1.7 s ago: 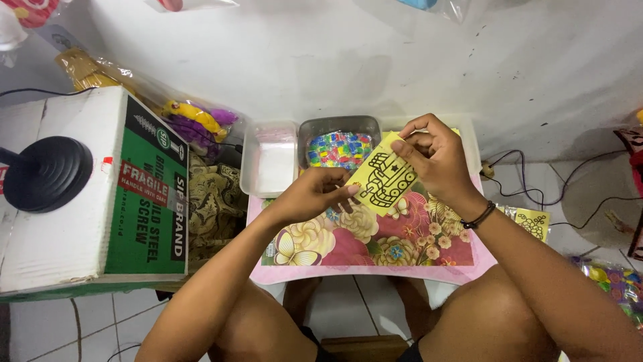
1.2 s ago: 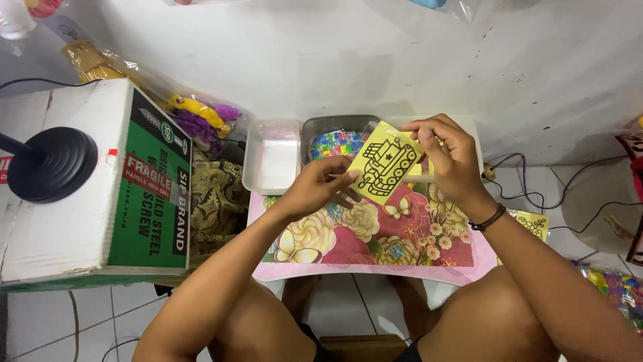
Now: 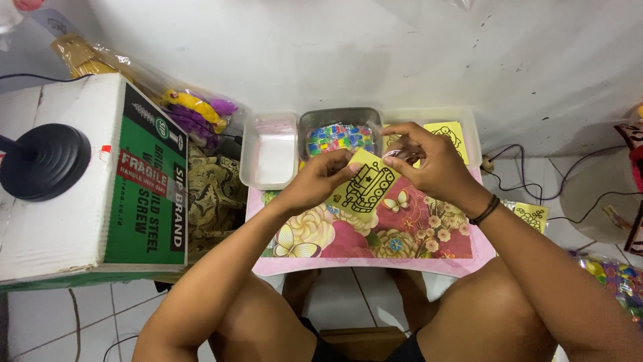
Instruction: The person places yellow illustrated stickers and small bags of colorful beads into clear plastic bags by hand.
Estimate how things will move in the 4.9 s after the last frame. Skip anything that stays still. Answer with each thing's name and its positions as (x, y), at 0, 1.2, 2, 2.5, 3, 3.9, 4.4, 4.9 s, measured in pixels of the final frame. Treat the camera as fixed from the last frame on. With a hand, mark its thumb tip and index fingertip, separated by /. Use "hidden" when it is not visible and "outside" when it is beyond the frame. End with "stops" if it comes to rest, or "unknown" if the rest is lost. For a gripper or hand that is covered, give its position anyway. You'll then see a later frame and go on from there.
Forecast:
yellow tank sticker: (366, 183) (356, 161) (339, 175) (326, 158) (321, 154) (315, 148) (318, 151) (321, 152)
clear plastic bag: (376, 168) (366, 143) (355, 164) (343, 154) (340, 150) (331, 144) (335, 147) (338, 149)
left hand: (357, 165)/(362, 173) (346, 175)/(350, 153) (324, 187)/(322, 157) (312, 167)/(309, 144) (306, 162)/(306, 145) (300, 158)/(302, 141) (304, 160)/(306, 143) (308, 161)/(310, 144)
right hand: (390, 161)/(386, 133) (393, 148)/(401, 104) (394, 139)/(391, 112) (389, 136)/(387, 112) (387, 130)/(389, 106) (354, 174)/(371, 169) (352, 172)/(342, 163) (353, 173)/(340, 161)

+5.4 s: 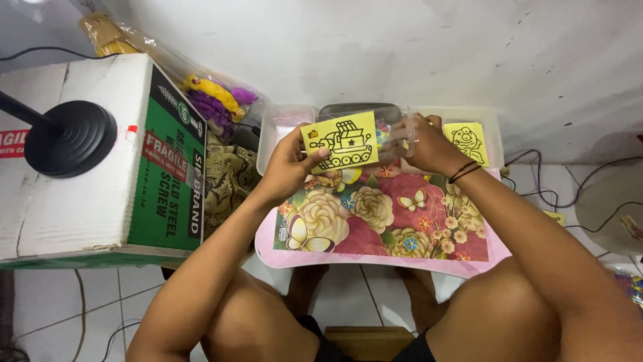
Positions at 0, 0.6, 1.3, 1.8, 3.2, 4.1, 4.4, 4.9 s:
yellow tank sticker: (341, 143) (336, 147) (349, 159) (360, 166) (368, 173) (372, 174) (377, 166) (379, 167)
clear plastic bag: (360, 140) (357, 143) (368, 157) (377, 162) (386, 173) (390, 171) (395, 164) (397, 166)
small strip bag of colorful beads: (389, 135) (394, 138) (401, 146) (378, 148) (369, 159) (364, 157) (364, 149) (366, 150)
left hand: (325, 150)/(328, 133) (321, 153)/(322, 138) (334, 163)/(337, 146) (344, 169)/(346, 155) (356, 164)/(357, 162) (356, 162)/(359, 165) (351, 157)/(360, 164) (353, 160)/(357, 173)
right hand: (395, 149)/(393, 145) (416, 140)/(412, 138) (419, 146)/(411, 139) (401, 156)/(406, 125) (379, 162)/(385, 154) (382, 158)/(382, 156) (384, 153)/(388, 150) (384, 154)/(387, 153)

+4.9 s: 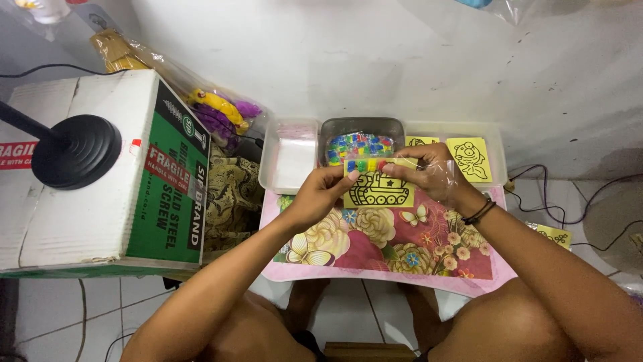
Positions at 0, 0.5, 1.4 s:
yellow tank sticker: (380, 183) (365, 173) (340, 169)
clear plastic bag: (398, 182) (385, 171) (356, 167)
small strip bag of colorful beads: (367, 166) (352, 156) (326, 151)
left hand: (354, 176)/(359, 189) (341, 161)/(351, 158) (312, 157)/(323, 155)
right hand: (385, 170)/(388, 169) (397, 149)/(389, 150) (344, 214)/(353, 207)

